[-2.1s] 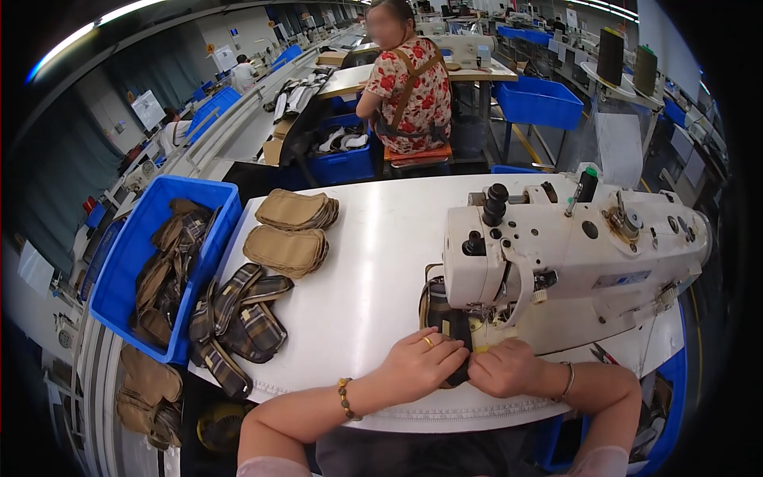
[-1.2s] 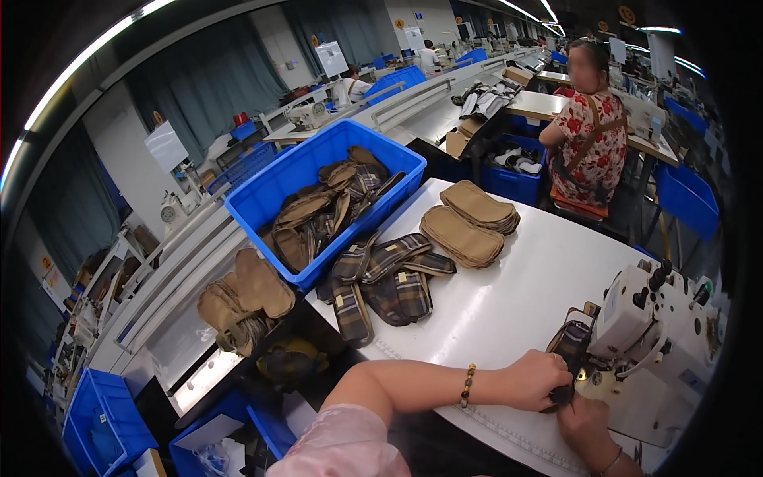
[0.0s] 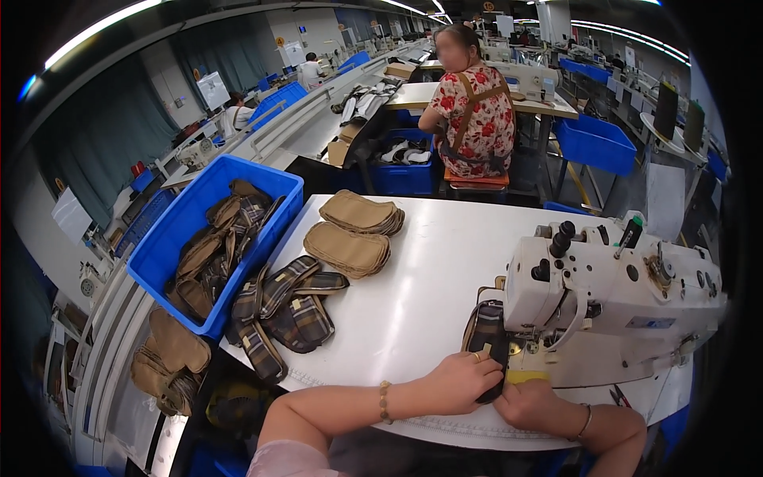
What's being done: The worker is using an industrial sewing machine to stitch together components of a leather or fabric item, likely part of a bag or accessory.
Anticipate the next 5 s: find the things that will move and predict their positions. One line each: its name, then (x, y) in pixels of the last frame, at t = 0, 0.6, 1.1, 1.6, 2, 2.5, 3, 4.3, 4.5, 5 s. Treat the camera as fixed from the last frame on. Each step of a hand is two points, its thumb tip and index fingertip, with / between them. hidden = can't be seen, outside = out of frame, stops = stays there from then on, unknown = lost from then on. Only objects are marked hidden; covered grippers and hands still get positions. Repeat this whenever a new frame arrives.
dark plaid fabric pouch with tan edging: (488, 345) (483, 348) (481, 350) (477, 352) (477, 357) (478, 352) (476, 354) (481, 341) (481, 340) (481, 334)
left hand: (475, 395)/(496, 375) (466, 395)/(496, 374) (464, 398)/(494, 377) (463, 396)/(493, 376) (460, 398)/(489, 379) (461, 391)/(490, 374) (459, 392)/(490, 377) (479, 385)/(494, 365) (482, 384)/(493, 365) (489, 359)/(495, 344)
right hand: (504, 404)/(504, 399) (501, 408)/(504, 404) (496, 412)/(502, 410) (494, 413)/(501, 410) (490, 415)/(495, 411) (491, 410)/(496, 401) (488, 414)/(493, 404) (490, 407)/(493, 397) (489, 405)/(492, 395) (496, 383)/(496, 372)

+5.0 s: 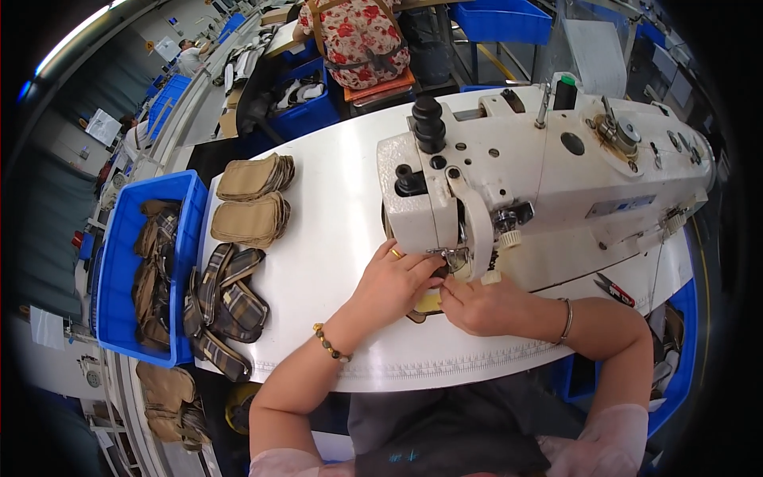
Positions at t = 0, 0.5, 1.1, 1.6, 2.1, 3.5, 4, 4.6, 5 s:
dark plaid fabric pouch with tan edging: (417, 256) (413, 226) (422, 226) (422, 225) (422, 226) (414, 233) (401, 232) (411, 260) (427, 272)
left hand: (436, 282)/(437, 263) (444, 282)/(440, 258) (428, 268)/(437, 248) (428, 267)/(439, 252) (427, 265)/(439, 253) (432, 273)/(438, 267) (421, 274)/(424, 266) (425, 297)/(436, 271) (422, 286)/(430, 272)
right hand: (456, 304)/(452, 292) (464, 268)/(470, 265) (467, 261)/(468, 255) (469, 271)/(467, 260) (469, 268)/(466, 255) (460, 272)/(465, 268) (455, 276)/(450, 268) (469, 299)/(452, 280) (463, 308)/(444, 284)

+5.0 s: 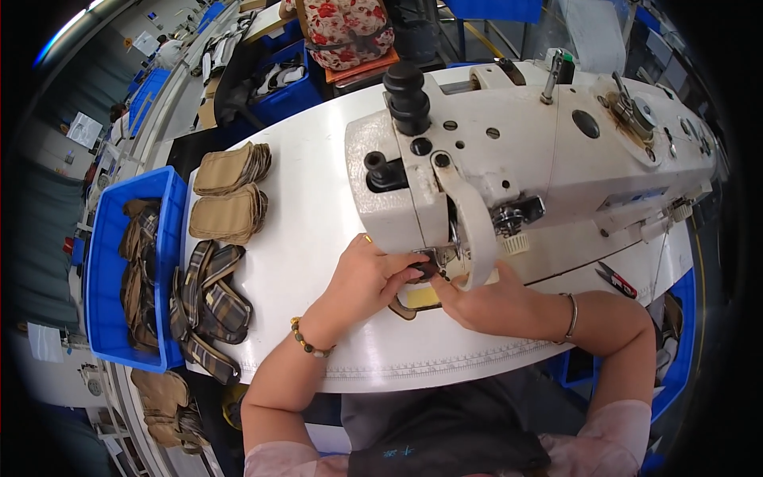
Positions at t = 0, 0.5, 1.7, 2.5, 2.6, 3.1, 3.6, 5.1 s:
dark plaid fabric pouch with tan edging: (417, 262) (417, 260) hidden hidden hidden hidden hidden (361, 252)
left hand: (413, 278)/(420, 262) (414, 280)/(423, 264) (419, 249)/(421, 231) (421, 250)/(422, 233) (419, 252)/(423, 234) (417, 255)/(420, 235) (421, 252)/(423, 235) (416, 248)/(418, 227)
right hand: (457, 299)/(436, 274) (455, 300)/(435, 275) (450, 269)/(448, 261) (462, 283)/(439, 261) (461, 288)/(439, 266) (452, 282)/(441, 266) (473, 258)/(447, 258) (452, 288)/(433, 268)

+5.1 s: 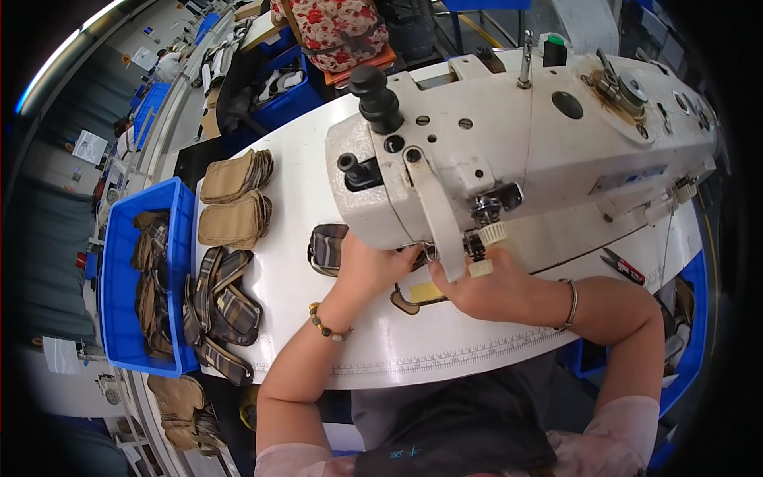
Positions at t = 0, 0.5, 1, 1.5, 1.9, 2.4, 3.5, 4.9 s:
dark plaid fabric pouch with tan edging: (364, 250) (361, 251) (363, 261) (366, 268) (370, 261) (371, 274) (399, 281) (378, 288)
left hand: (417, 244)/(419, 223) (420, 241)/(425, 224) (424, 247)/(424, 229) (424, 240)/(426, 225) (416, 272)/(415, 245) (413, 264)/(421, 244) (409, 266)/(418, 249) (422, 274)/(431, 262)
right hand: (456, 281)/(436, 262) (454, 271)/(438, 257) (461, 282)/(442, 261) (462, 277)/(444, 258) (456, 266)/(445, 257) (434, 270)/(427, 256) (456, 277)/(451, 276) (452, 298)/(445, 285)

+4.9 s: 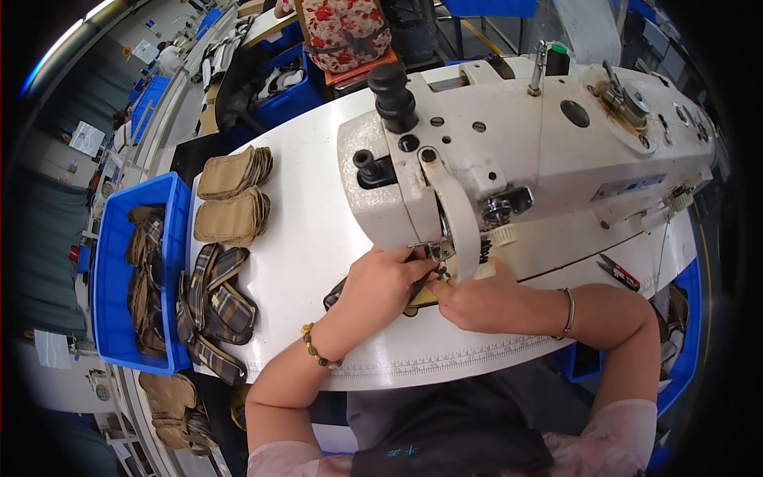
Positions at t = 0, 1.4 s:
dark plaid fabric pouch with tan edging: (376, 290) (397, 283)

